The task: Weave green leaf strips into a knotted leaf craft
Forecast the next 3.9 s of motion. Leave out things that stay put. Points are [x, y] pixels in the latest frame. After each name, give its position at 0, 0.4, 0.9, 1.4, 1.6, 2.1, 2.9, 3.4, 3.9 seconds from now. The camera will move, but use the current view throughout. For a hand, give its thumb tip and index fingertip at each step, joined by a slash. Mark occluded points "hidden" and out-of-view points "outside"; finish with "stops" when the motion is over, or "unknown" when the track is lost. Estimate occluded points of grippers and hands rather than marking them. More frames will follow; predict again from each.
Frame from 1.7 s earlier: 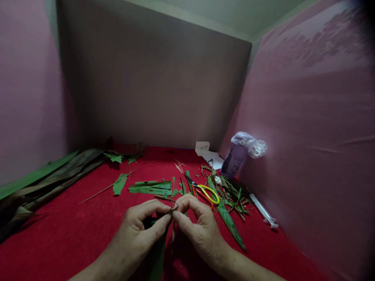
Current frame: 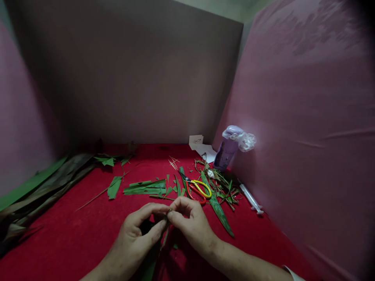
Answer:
left hand: [168, 221]/[172, 213] [166, 218]/[169, 212] [168, 220]/[173, 211] [166, 217]/[169, 214] [165, 216]/[167, 214] [165, 217]/[165, 213] [167, 223]/[170, 213] [168, 225]/[168, 219] [166, 223]/[164, 219]
right hand: [169, 215]/[172, 218] [170, 212]/[170, 217] [170, 214]/[172, 219] [175, 204]/[174, 213] [172, 210]/[169, 206] [173, 211]/[173, 215] [170, 213]/[172, 215] [172, 214]/[169, 219] [172, 206]/[169, 216]

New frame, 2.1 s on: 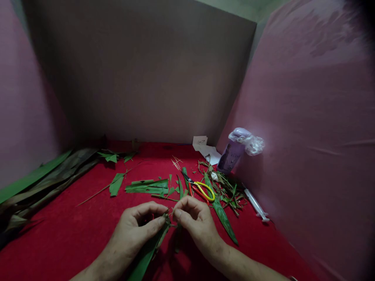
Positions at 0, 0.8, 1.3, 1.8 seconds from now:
knotted green leaf craft: [156, 242] [158, 246] [160, 249] [159, 245]
left hand: [169, 218]/[168, 214] [170, 225]/[173, 215] [171, 227]/[171, 220] [169, 224]/[166, 220]

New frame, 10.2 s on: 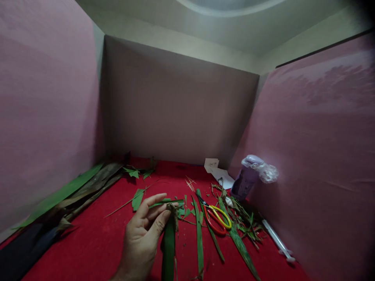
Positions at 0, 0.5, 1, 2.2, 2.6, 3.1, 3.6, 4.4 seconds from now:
knotted green leaf craft: [170, 236] [169, 235] [163, 240] [191, 246] [185, 255] [184, 257] [178, 249] [179, 247]
left hand: [170, 210]/[163, 197] [170, 208]/[162, 196] [174, 209]/[169, 200] [179, 226]/[181, 216] [182, 232]/[186, 230] [177, 225]/[182, 231] [177, 223]/[182, 225] [173, 222]/[180, 223]

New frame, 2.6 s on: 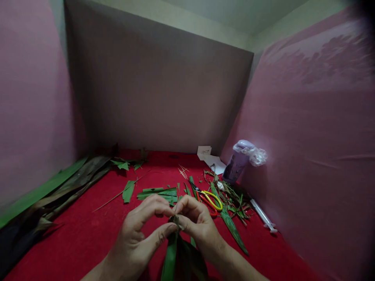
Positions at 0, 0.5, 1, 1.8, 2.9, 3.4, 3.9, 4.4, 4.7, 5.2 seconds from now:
knotted green leaf craft: [175, 244] [174, 245] [167, 238] [168, 237] [171, 240] [172, 241] [173, 237] [174, 238] [174, 236] [173, 232]
left hand: [172, 221]/[175, 219] [166, 215]/[171, 220] [166, 213]/[171, 215] [162, 212]/[169, 213] [166, 215]/[172, 217] [166, 216]/[171, 217] [165, 213]/[171, 213] [175, 221]/[176, 210] [174, 222]/[177, 211] [172, 217]/[174, 205]
right hand: [176, 218]/[177, 215] [177, 218]/[178, 219] [180, 227]/[177, 223] [187, 220]/[184, 221] [185, 217]/[183, 220] [186, 218]/[183, 220] [188, 215]/[186, 218] [188, 217]/[185, 219] [188, 215]/[184, 218] [187, 218]/[181, 216]

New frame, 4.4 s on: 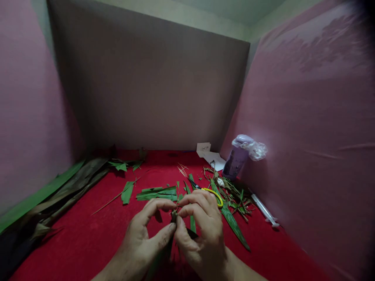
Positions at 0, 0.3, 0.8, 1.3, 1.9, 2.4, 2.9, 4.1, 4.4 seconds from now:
knotted green leaf craft: [171, 240] [171, 238] [170, 234] [170, 234] [171, 234] [175, 236] [176, 236] [156, 233] [154, 236]
left hand: [173, 222]/[174, 210] [171, 223]/[174, 212] [169, 218]/[171, 206] [172, 221]/[173, 207] [172, 222]/[171, 206] [172, 224]/[177, 213] [171, 221]/[173, 211] [166, 201]/[164, 207] [164, 201]/[163, 206]
right hand: [186, 217]/[182, 220] [185, 216]/[180, 219] [184, 219]/[178, 217] [184, 216]/[178, 217] [183, 217]/[178, 218] [189, 211]/[186, 214] [188, 213]/[187, 219] [210, 199]/[208, 198] [212, 199]/[211, 191]

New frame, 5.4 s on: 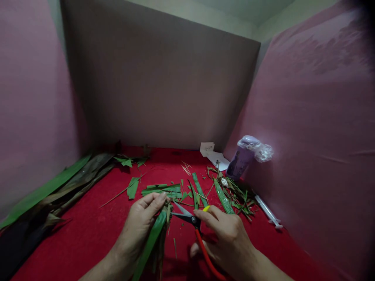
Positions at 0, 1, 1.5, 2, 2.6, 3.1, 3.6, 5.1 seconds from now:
knotted green leaf craft: [158, 229] [158, 229] [158, 229] [159, 229] [158, 229] [152, 230] [156, 230] [175, 236]
red and yellow handled scissors: [199, 226] [192, 225] [191, 226] [191, 228] [202, 212] [205, 195] [218, 203] [218, 203]
left hand: [170, 193]/[167, 206] [170, 194]/[166, 207] [170, 194]/[167, 207] [170, 195]/[167, 208] [169, 193]/[168, 204] [167, 194]/[170, 201] [170, 196]/[169, 203] [181, 224]/[176, 213]
right hand: [191, 247]/[194, 213] [190, 232]/[189, 211] [187, 236]/[188, 211] [183, 240]/[187, 215] [196, 217]/[198, 202] [211, 202]/[203, 198] [184, 232]/[172, 209] [181, 218]/[176, 219]

